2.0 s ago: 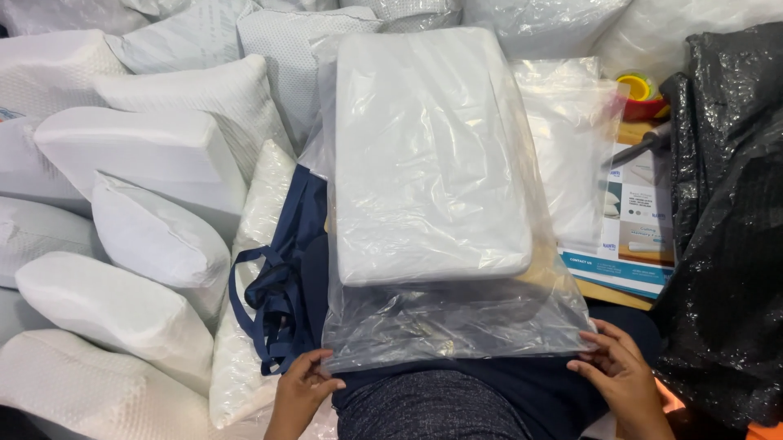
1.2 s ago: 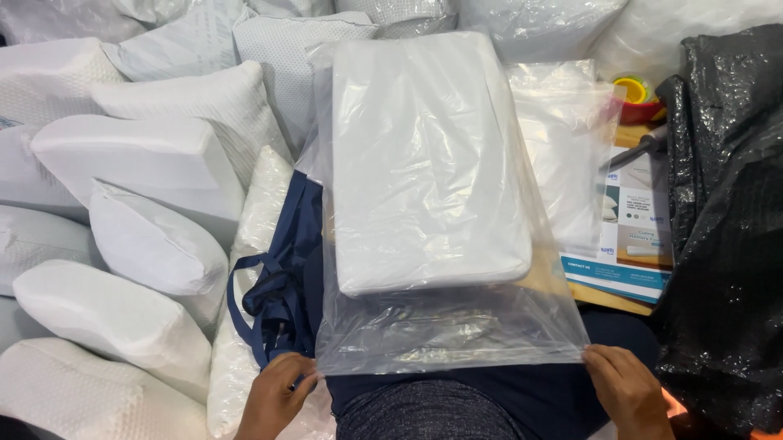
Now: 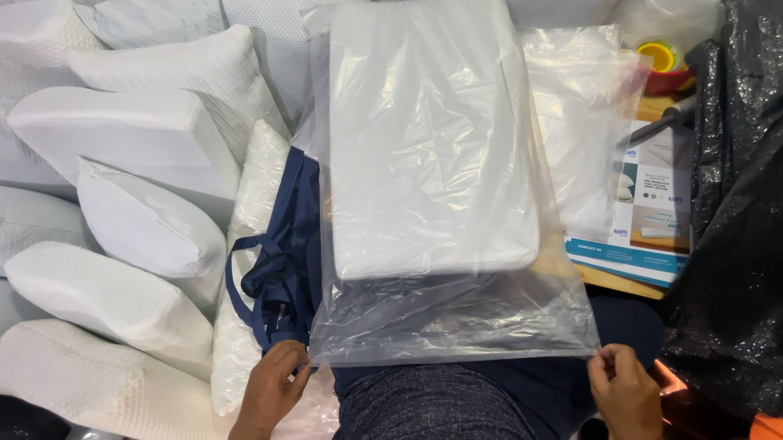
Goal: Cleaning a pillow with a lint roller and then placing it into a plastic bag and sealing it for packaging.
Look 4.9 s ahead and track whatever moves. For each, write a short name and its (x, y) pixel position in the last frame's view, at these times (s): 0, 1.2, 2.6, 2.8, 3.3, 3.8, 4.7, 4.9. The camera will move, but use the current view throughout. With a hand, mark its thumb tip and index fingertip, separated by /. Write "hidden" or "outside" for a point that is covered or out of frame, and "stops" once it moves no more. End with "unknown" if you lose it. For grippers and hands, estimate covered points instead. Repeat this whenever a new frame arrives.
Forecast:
white pillow in clear plastic bag: (433, 156) (431, 146) (427, 140) (427, 137) stops
left hand: (310, 365)/(308, 365) (306, 274)/(299, 252) (362, 266)/(362, 266) (362, 252)/(358, 252) (365, 243)/(352, 248) (368, 247)/(360, 244) (409, 257)/(400, 227) (401, 248)/(396, 238)
right hand: (600, 359)/(606, 355) (579, 237)/(580, 236) (585, 234)/(583, 230) (580, 222)/(578, 218) (539, 232)/(550, 203) (476, 240)/(480, 238) (474, 236)/(480, 235) (478, 241)/(482, 236)

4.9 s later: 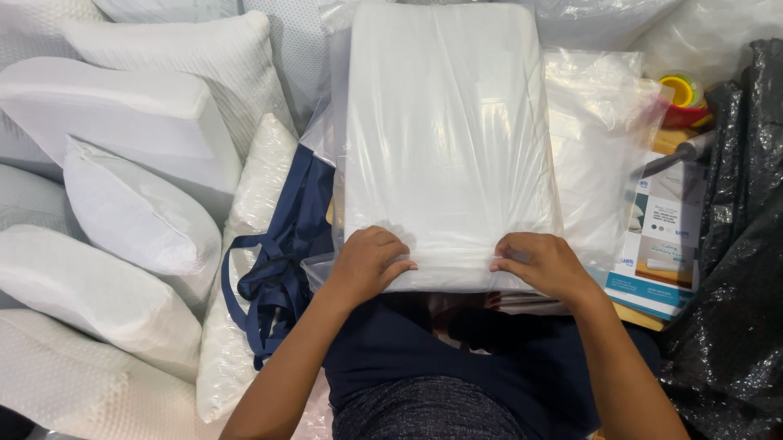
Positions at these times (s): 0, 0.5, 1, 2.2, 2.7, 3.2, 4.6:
red and yellow tape dispenser: (681, 101) (681, 101) (681, 101) (681, 101) (681, 99) (688, 71) (550, 283)
left hand: (413, 264)/(407, 253) (409, 258)/(404, 255) (410, 244)/(402, 249) (409, 242)/(415, 241) (405, 240)/(408, 236) (404, 234)/(404, 236) (493, 240)/(513, 244)
right hand: (494, 265)/(498, 260) (504, 251)/(500, 249) (503, 245)/(502, 242) (650, 198)/(649, 188) (675, 108)/(659, 124) (679, 86)/(669, 90) (551, 317)/(569, 277)

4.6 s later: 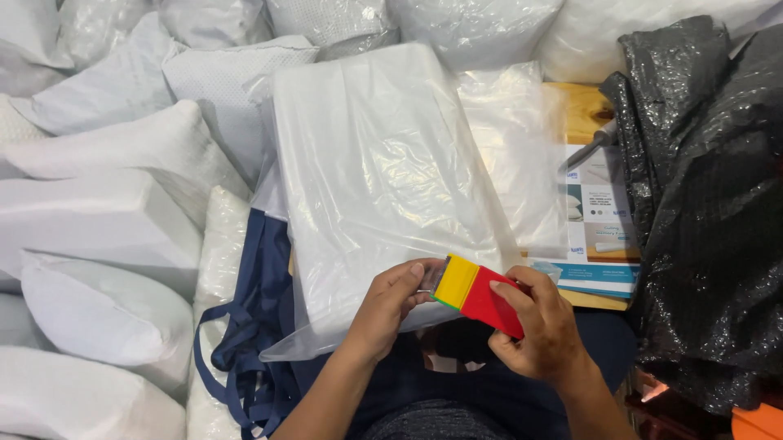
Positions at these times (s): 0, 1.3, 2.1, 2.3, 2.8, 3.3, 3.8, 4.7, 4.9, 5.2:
red and yellow tape dispenser: (480, 295) (482, 328) (488, 309) (489, 284) (574, 256) (588, 230) (606, 226) stops
piece of clear tape: hidden hidden hidden (501, 294) (399, 295) (378, 317) (389, 315) (430, 324) (424, 321) (434, 318)
left hand: (421, 266)/(446, 265) (431, 273)/(442, 275) (441, 277)/(450, 273) (480, 307)/(493, 298) (397, 295)/(396, 285) (370, 311)/(367, 302) (383, 313)/(381, 305) (429, 326)/(428, 338) (415, 327)/(428, 333) (384, 319)/(376, 295)
right hand: (499, 325)/(499, 284) (488, 368)/(486, 330) (494, 346)/(479, 306) (484, 325)/(488, 324) (556, 284)/(600, 247) (601, 241)/(603, 226) (621, 234)/(637, 227) (434, 317)/(435, 332) (433, 314)/(432, 329) (447, 315)/(445, 324)

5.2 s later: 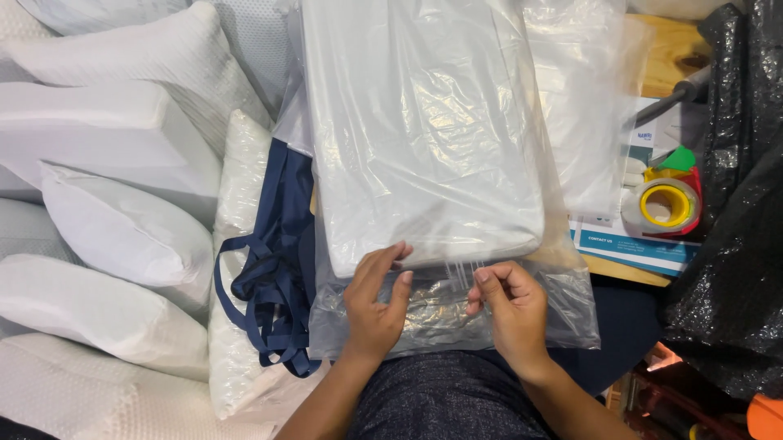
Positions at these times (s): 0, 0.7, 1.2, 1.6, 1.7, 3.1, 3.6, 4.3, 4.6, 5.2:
piece of clear tape: (465, 276) (446, 286) (524, 300) (517, 325) (518, 326) (465, 288) (474, 288) (504, 328) (504, 330) (534, 307)
left hand: (413, 273)/(408, 247) (450, 285)/(443, 294) (419, 325)/(427, 299) (425, 325)/(434, 298) (423, 324)/(432, 292) (463, 299)/(464, 281) (473, 297)/(474, 291) (416, 350)/(423, 310) (419, 350)/(427, 315) (376, 268)/(369, 231)
right hand: (480, 275)/(476, 284) (452, 294)/(449, 292) (525, 316)/(532, 304) (539, 333)/(525, 332) (537, 332)/(527, 331) (469, 290)/(467, 285) (477, 286)/(476, 286) (510, 353)/(507, 330) (528, 345)/(507, 339) (535, 320)/(542, 318)

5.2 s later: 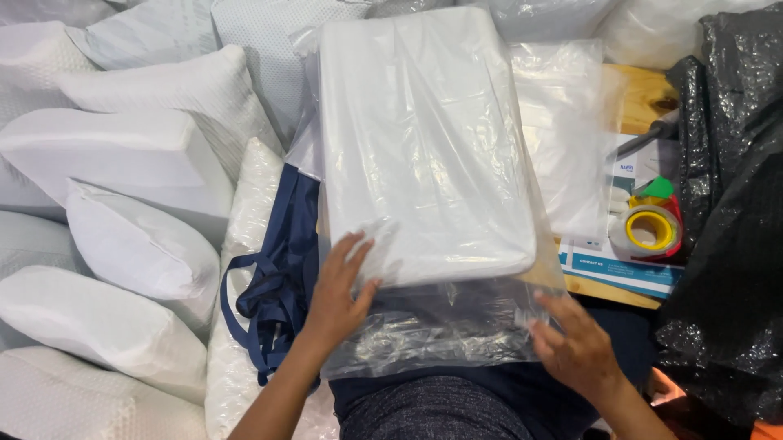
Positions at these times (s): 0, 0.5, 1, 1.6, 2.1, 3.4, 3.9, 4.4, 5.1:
white pillow in clear plastic bag: (423, 156) (422, 157) (423, 163) (425, 173) (428, 172) (420, 149) stops
piece of clear tape: (527, 318) (523, 319) (519, 320) (517, 347) hidden hidden hidden hidden hidden
left hand: (378, 277)/(371, 241) (337, 209)/(324, 204) (359, 270)/(352, 257) (381, 379)/(391, 352) (323, 361)/(334, 352) (374, 282)/(359, 256) (431, 268)/(413, 258) (427, 267)/(423, 250) (403, 257)/(399, 253)
right hand: (529, 330)/(535, 328) (499, 271)/(527, 252) (507, 330)/(526, 324) (545, 360)/(526, 348) (568, 357)/(558, 344) (585, 229)/(610, 222) (590, 245)/(619, 228) (481, 251)/(476, 221) (481, 246)/(483, 216)

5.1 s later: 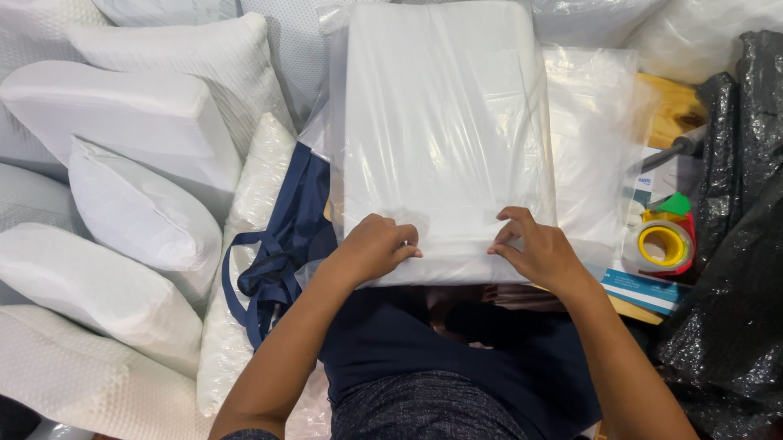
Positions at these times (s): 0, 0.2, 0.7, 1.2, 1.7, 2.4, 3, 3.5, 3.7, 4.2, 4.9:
left hand: (415, 253)/(412, 249) (415, 253)/(410, 249) (415, 250)/(411, 247) (416, 239)/(413, 240) (415, 245)/(417, 237) (431, 254)/(434, 230) (420, 237)/(419, 232) (422, 236)/(425, 242) (423, 240)/(424, 246) (477, 274)/(476, 234) (479, 273)/(481, 236)
right hand: (495, 250)/(500, 220) (497, 250)/(501, 227) (498, 248)/(507, 224) (502, 237)/(510, 215) (498, 237)/(506, 215) (499, 236)/(508, 215) (501, 232)/(511, 219) (499, 229)/(507, 211) (499, 229)/(506, 210) stops

